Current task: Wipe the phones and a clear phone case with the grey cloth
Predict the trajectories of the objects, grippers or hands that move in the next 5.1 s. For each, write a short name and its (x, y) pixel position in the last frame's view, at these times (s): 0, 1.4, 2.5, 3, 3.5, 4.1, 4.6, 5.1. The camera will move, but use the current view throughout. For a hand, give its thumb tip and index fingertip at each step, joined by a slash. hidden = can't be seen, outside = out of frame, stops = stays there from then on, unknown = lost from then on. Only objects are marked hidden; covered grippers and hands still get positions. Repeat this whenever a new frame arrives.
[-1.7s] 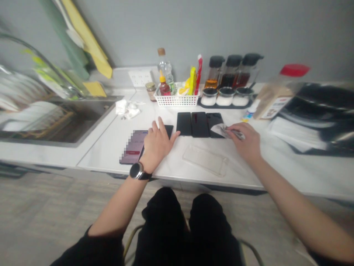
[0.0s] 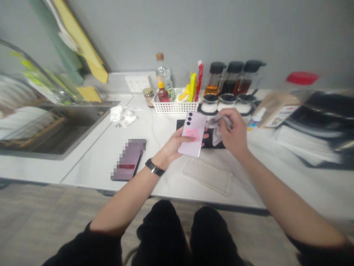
grey cloth: (216, 129) (161, 137) (206, 129) (204, 128) (193, 140) (190, 149) (198, 130) (190, 138)
lilac phone: (192, 134) (193, 141) (197, 141) (198, 144) (200, 143) (197, 137) (198, 143) (195, 140)
pink sticky note: (192, 134) (156, 137) stops
left hand: (199, 138)/(201, 125) (188, 125)/(194, 124) (192, 129)/(205, 128) (196, 131)/(206, 134) (196, 131)/(206, 131) (191, 127)/(206, 127) (193, 129)/(206, 129) (191, 127)/(203, 131)
right hand: (222, 119)/(218, 118) (153, 135)/(159, 133) (207, 140)/(195, 137) (211, 136)/(198, 129) (202, 151)/(188, 140) (191, 164)/(183, 146) (199, 149)/(191, 135) (192, 141)/(190, 142)

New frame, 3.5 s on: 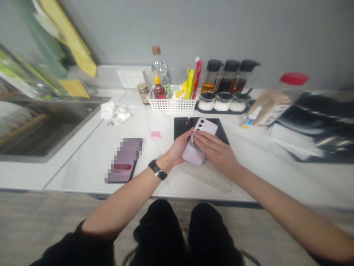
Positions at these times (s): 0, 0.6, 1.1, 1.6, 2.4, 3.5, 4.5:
grey cloth: (193, 138) (190, 147) (199, 128) (190, 136) (202, 131) (214, 126) (217, 120)
lilac phone: (200, 141) (196, 135) (197, 140) (195, 138) hidden (200, 148) (202, 145)
right hand: (202, 149)/(189, 138) (191, 162)/(183, 145) (199, 147)/(191, 133) (193, 139)/(190, 140) (206, 134)/(199, 136) (211, 128)/(212, 131) (218, 123)/(212, 127)

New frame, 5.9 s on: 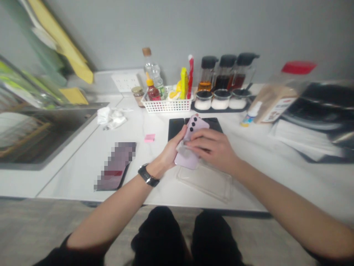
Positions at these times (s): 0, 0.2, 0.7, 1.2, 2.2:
grey cloth: (184, 149) (180, 158) (192, 133) (195, 129) (177, 158)
lilac phone: (192, 142) (187, 137) (188, 140) (188, 140) (181, 135)
left hand: (185, 126)/(200, 127) (181, 124)/(195, 123) (181, 125)/(197, 123) (180, 125)/(195, 123) (172, 123)/(190, 122)
right hand: (188, 148)/(185, 149) (185, 155)/(182, 156) (196, 138)/(191, 138) (199, 134)/(193, 133) (184, 158)/(180, 160)

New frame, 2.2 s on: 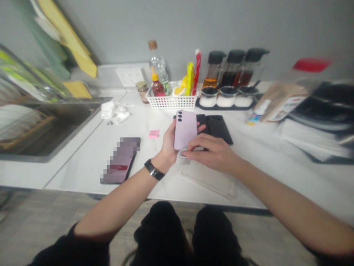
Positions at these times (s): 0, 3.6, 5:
grey cloth: (183, 154) (194, 139) (211, 127)
lilac phone: (186, 132) hidden (195, 128)
right hand: (190, 154)/(186, 156) (202, 139)/(193, 138) (215, 121)/(216, 115)

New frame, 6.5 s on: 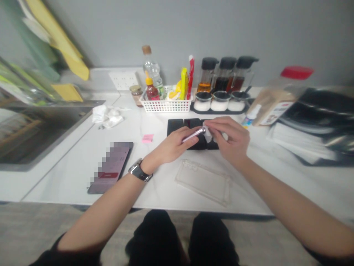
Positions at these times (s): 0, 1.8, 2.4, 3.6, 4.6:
grey cloth: (207, 133) (200, 131) (198, 133) (188, 146) (205, 129)
lilac phone: (193, 135) (187, 147) stops
left hand: (198, 138)/(203, 131) (198, 127)/(194, 143) (194, 127)/(194, 141) (194, 135)/(192, 142) (193, 131)/(197, 143)
right hand: (210, 129)/(203, 126) (200, 136)/(191, 136) (198, 141)/(189, 139) (189, 155)/(179, 153) (206, 131)/(197, 127)

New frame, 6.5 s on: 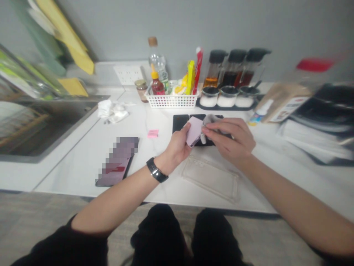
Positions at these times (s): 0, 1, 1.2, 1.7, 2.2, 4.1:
grey cloth: (207, 126) (205, 136) (211, 129) (202, 142) (200, 148) (224, 119)
lilac phone: (195, 131) (197, 131) (191, 130) (188, 126) (188, 124) (203, 116)
left hand: (190, 124)/(195, 124) (194, 120)/(196, 126) (188, 119)/(192, 122) (184, 114)/(176, 119) (185, 111)/(177, 113) (191, 110)/(189, 107)
right hand: (208, 132)/(203, 130) (202, 148)/(192, 148) (207, 140)/(201, 140) (202, 147)/(199, 149) (202, 149)/(201, 151) (225, 115)/(226, 113)

